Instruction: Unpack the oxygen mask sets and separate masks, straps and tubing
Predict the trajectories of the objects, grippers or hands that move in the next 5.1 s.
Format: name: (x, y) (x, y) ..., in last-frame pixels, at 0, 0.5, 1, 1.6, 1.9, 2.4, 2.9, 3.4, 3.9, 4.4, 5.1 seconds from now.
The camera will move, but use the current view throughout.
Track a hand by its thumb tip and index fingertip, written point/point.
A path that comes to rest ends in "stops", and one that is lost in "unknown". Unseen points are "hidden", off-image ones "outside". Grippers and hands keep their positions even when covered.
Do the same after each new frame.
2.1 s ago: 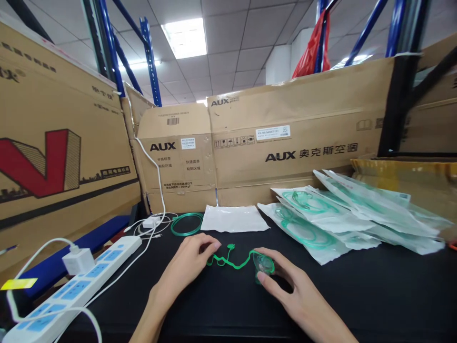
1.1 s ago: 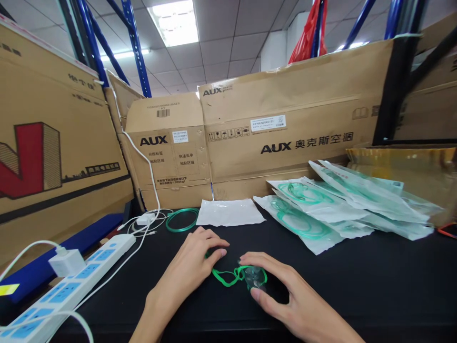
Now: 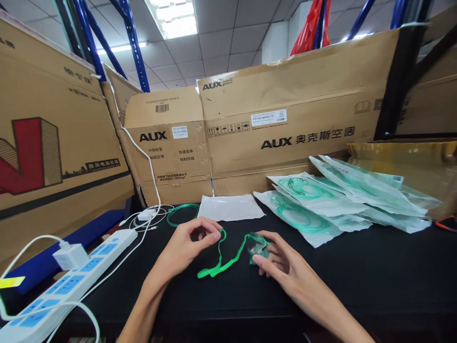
clear oxygen mask with green strap: (258, 249) (259, 250) (258, 252) (257, 253) (258, 253) (258, 257) (253, 257) (254, 262) (257, 263) (252, 265) (221, 249)
left hand: (220, 232)/(218, 238) (243, 255)/(243, 261) (245, 261)/(247, 267) (245, 263)/(248, 266) (247, 263)/(249, 267) (255, 263)/(255, 254) (255, 263)/(257, 262) (226, 253)/(233, 241) (221, 243)/(220, 229) (258, 267)/(257, 261) (228, 250)/(229, 245)
right hand: (256, 253)/(254, 237) (258, 249)/(255, 250) (255, 252)/(256, 254) (257, 252)/(257, 258) (256, 255)/(255, 253) (256, 258)/(253, 261) (259, 259)/(257, 259) (266, 253)/(269, 263) (265, 249)/(266, 260) (263, 253)/(265, 265) (275, 244)/(278, 249)

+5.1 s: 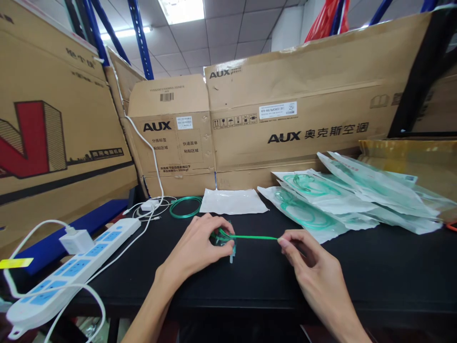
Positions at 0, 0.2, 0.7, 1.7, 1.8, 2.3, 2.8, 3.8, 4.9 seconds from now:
clear oxygen mask with green strap: (224, 241) (239, 248) (251, 240) (262, 245) (263, 242) (260, 250) (212, 220) (248, 257) (246, 258)
coiled green tubing: (186, 207) (186, 207) (186, 207) (184, 205) (184, 209) (175, 262) (178, 281) (221, 254) (229, 249)
left hand: (232, 243)/(233, 237) (247, 246)/(243, 247) (240, 224)/(238, 221) (194, 221)/(196, 214) (190, 229)/(193, 222) (174, 289)/(188, 267) (187, 240)/(191, 237) (203, 276)/(211, 267) (222, 258)/(226, 258)
right hand: (280, 238)/(283, 244) (256, 229)/(255, 231) (253, 233)/(257, 215) (261, 243)/(259, 232) (262, 242)/(259, 232) (257, 242)/(255, 247) (210, 210)/(213, 221) (248, 249)/(243, 262) (244, 257)/(238, 253)

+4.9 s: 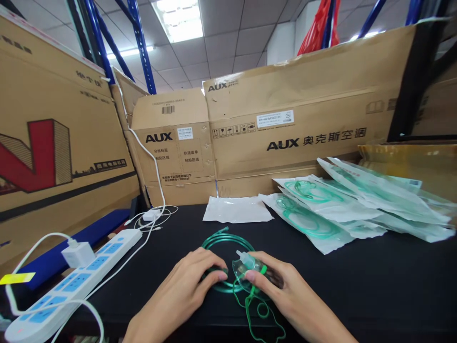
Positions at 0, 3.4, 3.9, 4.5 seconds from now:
clear oxygen mask with green strap: (247, 271) (259, 274) (250, 269) (253, 264)
coiled green tubing: (228, 262) (236, 255) (231, 257) (230, 256)
left hand: (223, 272)/(227, 271) (241, 252)/(247, 256) (240, 252)/(247, 254) (237, 248)/(240, 250)

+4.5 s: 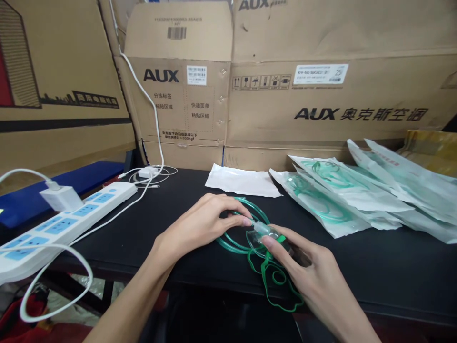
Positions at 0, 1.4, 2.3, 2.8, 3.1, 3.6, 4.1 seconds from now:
clear oxygen mask with green strap: (266, 238) (262, 237) (264, 234) (264, 215) (268, 225) (254, 220) (250, 219)
coiled green tubing: (240, 226) (240, 230) (240, 230) (239, 231) (242, 237) (241, 236) (238, 241)
left hand: (251, 219)/(253, 222) (249, 217)/(248, 224) (248, 218)/(245, 234) (227, 211)/(223, 203) (220, 216)/(219, 213) (225, 221)/(229, 218) (228, 216)/(228, 219)
right hand: (264, 239)/(262, 231) (265, 240)/(261, 225) (263, 240)/(260, 224) (276, 233)/(254, 231) (289, 230)/(281, 223) (259, 232)/(259, 215) (255, 236)/(258, 212)

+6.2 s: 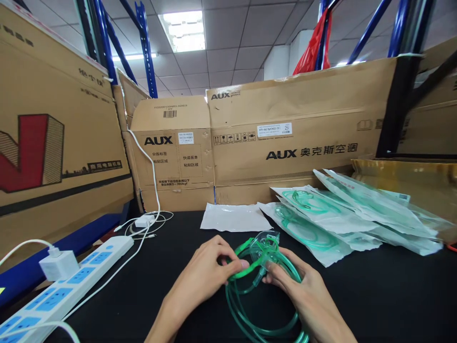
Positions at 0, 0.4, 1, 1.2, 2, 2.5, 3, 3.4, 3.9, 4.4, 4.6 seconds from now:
clear oxygen mask with green strap: (265, 251) (263, 245) (257, 243) (257, 243) (287, 245) (284, 248) (280, 253) (272, 259) (254, 261) stops
coiled green tubing: (266, 295) (268, 297) (279, 286) (278, 291) (297, 292) (304, 302) (307, 314) (296, 317) (272, 324) (270, 321) (268, 320)
white and clear packaging pouch: (235, 218) (235, 218) (235, 218) (235, 218) (236, 219) (233, 235) (233, 237) (230, 237) (236, 238) (228, 237) (232, 234)
left hand: (246, 259)/(238, 266) (241, 258)/(246, 260) (253, 268)/(258, 267) (249, 267)/(254, 268) (251, 235)/(249, 233) (248, 259)/(238, 242) (242, 268)/(242, 256) (240, 252)/(240, 261) (241, 244)/(246, 257) (236, 237)/(242, 240) (240, 239)/(247, 233)
right hand: (265, 255)/(263, 249) (270, 249)/(264, 240) (265, 250)/(263, 251) (263, 249)/(255, 247) (282, 249)/(286, 244) (285, 254)/(282, 250) (282, 259)/(276, 255) (274, 265)/(267, 256) (254, 267)/(258, 272) (254, 263)/(255, 279) (253, 263)/(255, 279)

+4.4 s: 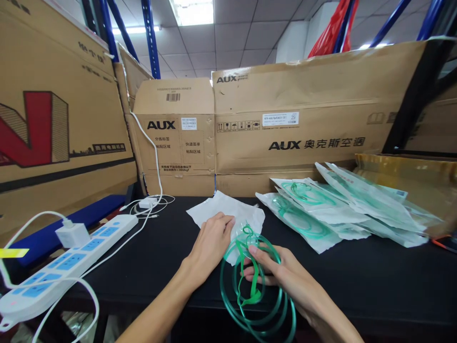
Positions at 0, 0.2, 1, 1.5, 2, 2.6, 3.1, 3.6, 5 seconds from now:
clear oxygen mask with green strap: (245, 240) (246, 239) (246, 247) (244, 243) (244, 241) (237, 236) (235, 233) stops
coiled green tubing: (257, 289) (256, 288) (264, 281) (262, 277) (259, 271) (257, 259) (249, 249) (248, 250) (246, 244)
white and clear packaging pouch: (226, 221) (230, 218) (230, 219) (230, 222) (228, 221) (224, 223) (222, 221) (228, 229) (232, 232)
left hand: (234, 220)/(239, 223) (237, 222)/(244, 217) (252, 237)/(258, 232) (250, 242)/(258, 242) (252, 240)/(257, 239) (249, 233)/(254, 234) (249, 237)/(255, 238) (251, 235)/(255, 238) (257, 243)/(262, 244)
right hand: (247, 243)/(248, 256) (246, 242)/(248, 256) (250, 248)/(255, 254) (262, 253)/(271, 247) (269, 254)/(267, 251) (274, 250)/(276, 233) (265, 259)/(258, 257) (268, 273)/(257, 264) (265, 256)/(253, 250)

